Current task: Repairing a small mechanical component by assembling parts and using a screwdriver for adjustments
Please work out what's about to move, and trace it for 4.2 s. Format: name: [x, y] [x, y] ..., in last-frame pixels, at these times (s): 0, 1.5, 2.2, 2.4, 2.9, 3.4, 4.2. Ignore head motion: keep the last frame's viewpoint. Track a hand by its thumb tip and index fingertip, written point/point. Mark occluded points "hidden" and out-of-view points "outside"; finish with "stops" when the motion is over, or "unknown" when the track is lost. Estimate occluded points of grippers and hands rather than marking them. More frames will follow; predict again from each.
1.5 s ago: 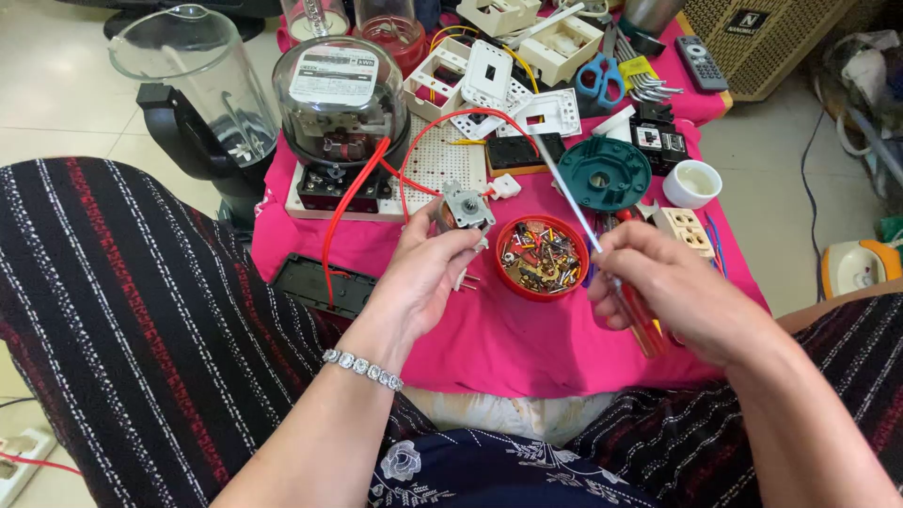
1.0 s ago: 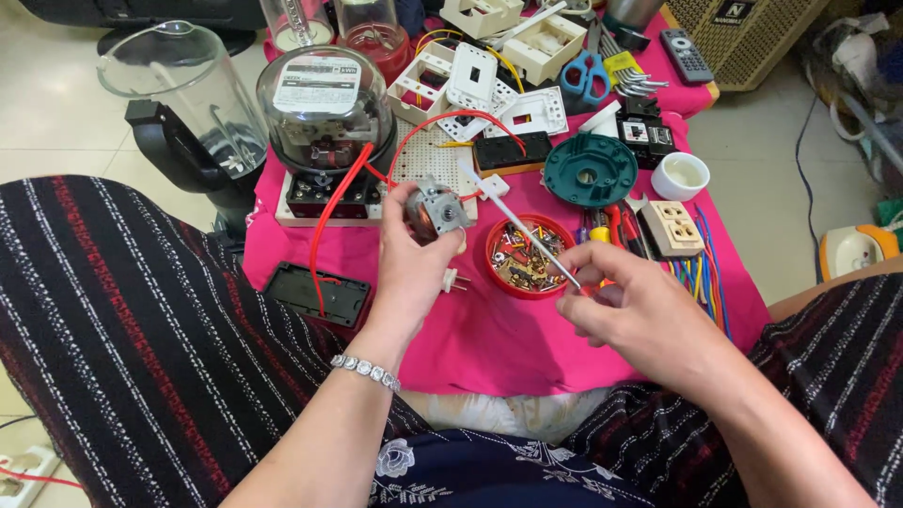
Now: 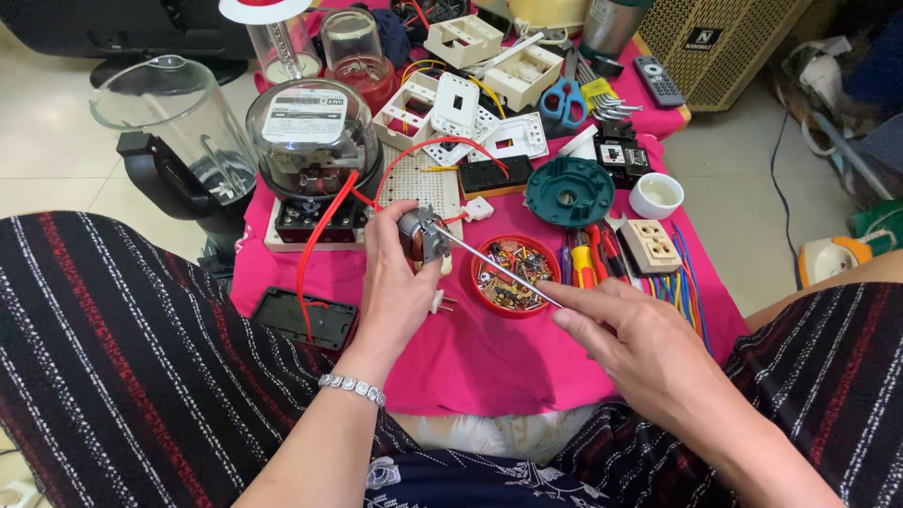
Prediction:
small metal electric motor: [423, 234] [445, 245] stops
long red-handled screwdriver: [528, 285] [566, 278] [551, 270] [551, 287] [558, 288] [563, 295] [553, 291]
left hand: [438, 259]/[412, 203] [453, 275]/[446, 213] [449, 273]/[439, 212] stops
right hand: [564, 320]/[547, 294] [613, 310]/[605, 292] [599, 307]/[580, 274] [592, 309]/[556, 302] [613, 318]/[594, 329] [616, 304]/[593, 328] [589, 331]/[586, 323]

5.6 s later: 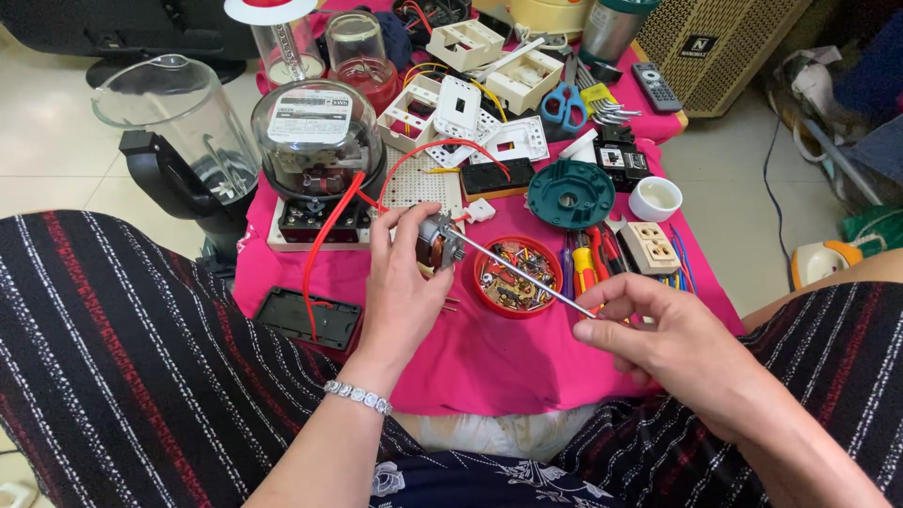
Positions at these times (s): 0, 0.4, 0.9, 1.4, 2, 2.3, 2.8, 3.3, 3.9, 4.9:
right hand: [581, 331]/[578, 322] [585, 318]/[567, 313] [583, 321]/[565, 317] [582, 318]/[564, 310] [582, 328]/[571, 314] [585, 305]/[573, 329] [587, 312]/[573, 320] [578, 323]/[565, 318] [574, 333]/[567, 326] [588, 306]/[573, 346]

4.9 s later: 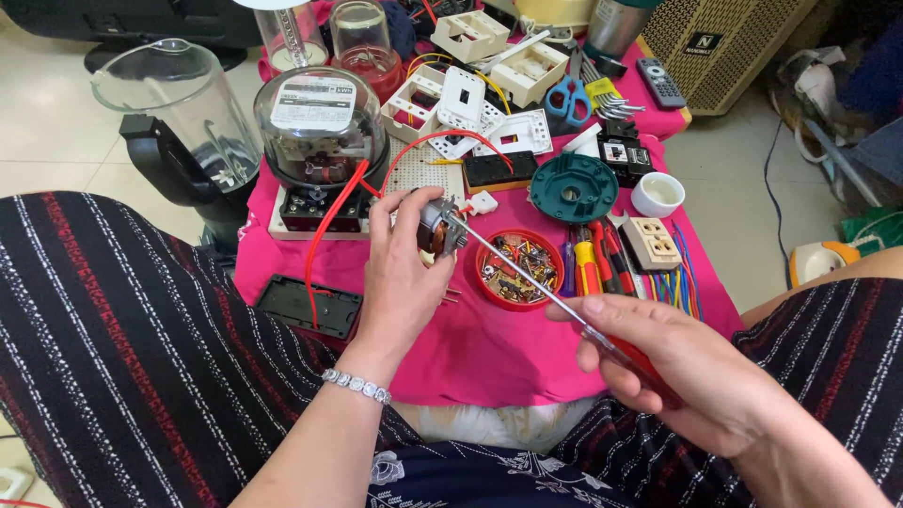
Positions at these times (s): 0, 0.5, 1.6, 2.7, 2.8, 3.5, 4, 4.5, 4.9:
small metal electric motor: [440, 227] [438, 227] [440, 232] [452, 233] [453, 233] [452, 233] [459, 246] [451, 249] [429, 254]
long red-handled screwdriver: [560, 303] [555, 309] [553, 310] [565, 318] [566, 320] [505, 266] [516, 228] [469, 207] [505, 206]
left hand: [446, 263]/[440, 196] [445, 261]/[436, 193] [444, 267]/[439, 200] [451, 266]/[452, 199] [454, 269]/[452, 200] [479, 251]/[428, 199] [497, 257]/[445, 180] [469, 270]/[444, 236] [449, 226]/[419, 232]
right hand: [594, 298]/[577, 339] [586, 307]/[563, 332] [584, 327]/[560, 341] [609, 322]/[556, 294] [600, 319]/[547, 299] [497, 217]/[458, 241] [473, 222]/[481, 214] [442, 257]/[454, 226] [481, 242]/[492, 230]

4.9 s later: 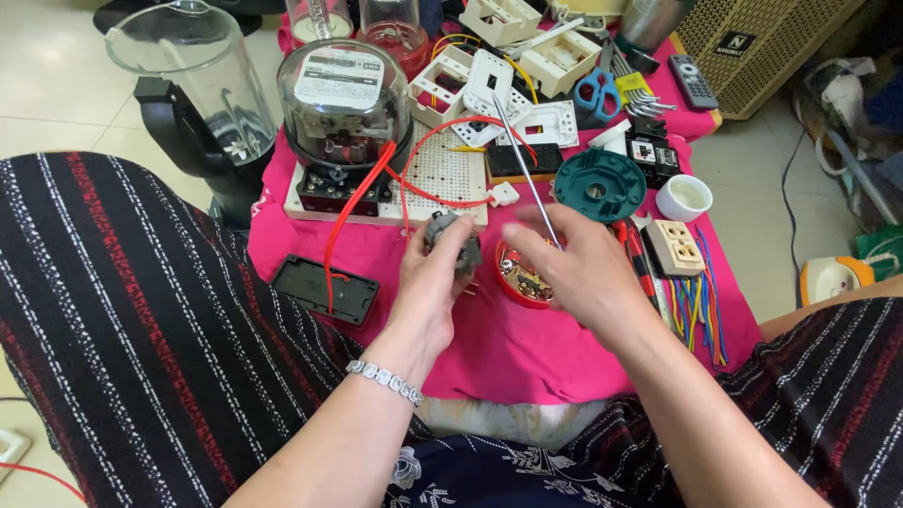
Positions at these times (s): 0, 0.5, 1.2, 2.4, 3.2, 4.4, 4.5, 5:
small metal electric motor: [451, 243] [444, 225] [444, 224] [442, 210] [452, 210] [448, 209] stops
long red-handled screwdriver: [536, 198] [570, 282] [561, 314] [567, 340] [564, 342] [563, 340] [564, 338] [566, 331]
left hand: [476, 215]/[440, 220] [480, 235]/[422, 205] [483, 242]/[427, 196] [480, 231]/[423, 173] [485, 239]/[439, 171] [484, 233]/[433, 167] [484, 230]/[429, 165] [483, 226]/[424, 161]
right hand: [511, 234]/[519, 222] [595, 345]/[577, 283] [598, 371]/[569, 321] [605, 355]/[578, 337] [573, 367]/[565, 373] [593, 347]/[568, 355] [579, 374]/[576, 360] [588, 352]/[579, 358]

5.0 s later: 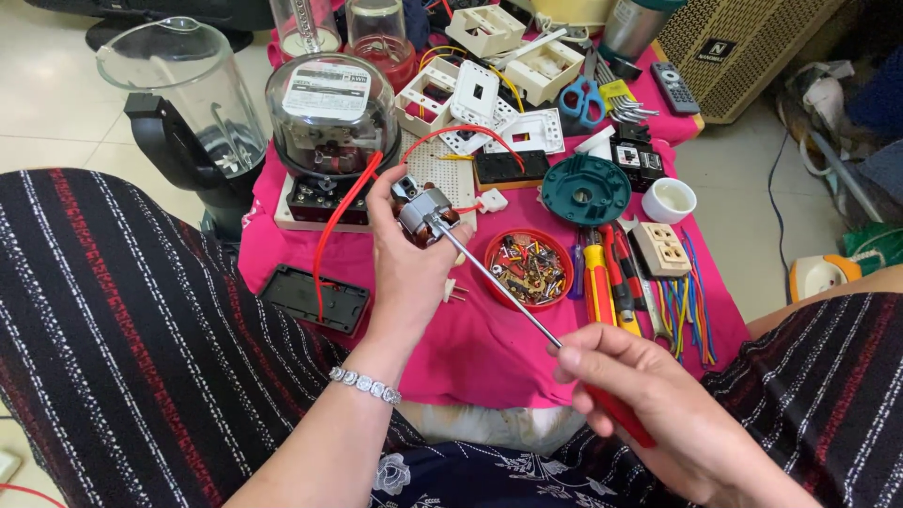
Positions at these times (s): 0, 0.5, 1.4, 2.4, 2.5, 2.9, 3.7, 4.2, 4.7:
right hand: [569, 355]/[561, 360] [580, 337]/[557, 349] [568, 341]/[545, 363] [580, 341]/[526, 353] [571, 342]/[522, 334] [581, 331]/[569, 388] [565, 336]/[544, 353] [566, 341]/[539, 337] [559, 340]/[539, 334]

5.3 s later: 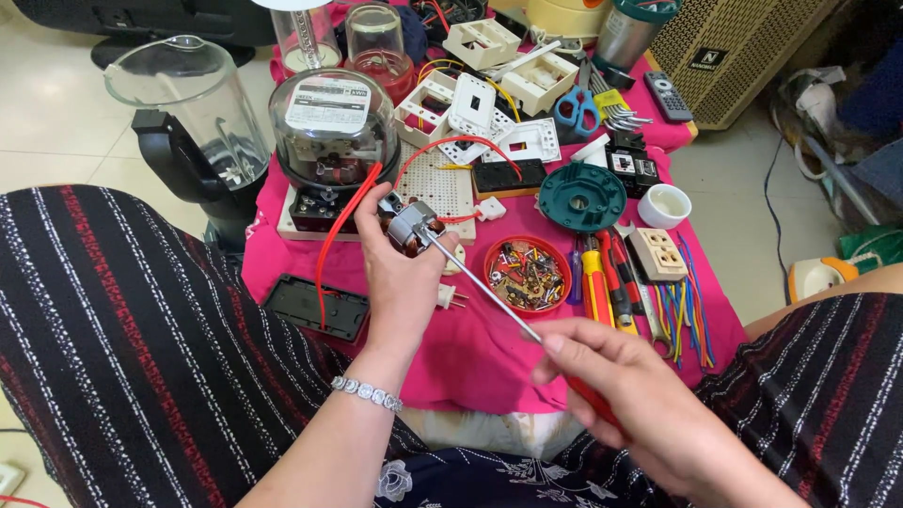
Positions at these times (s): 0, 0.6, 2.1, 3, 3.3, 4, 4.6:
right hand: [554, 342]/[523, 338] [568, 341]/[526, 355] [564, 336]/[553, 380] [526, 365]/[506, 342] [562, 341]/[497, 338] [533, 371]/[513, 349] [544, 341]/[498, 347]

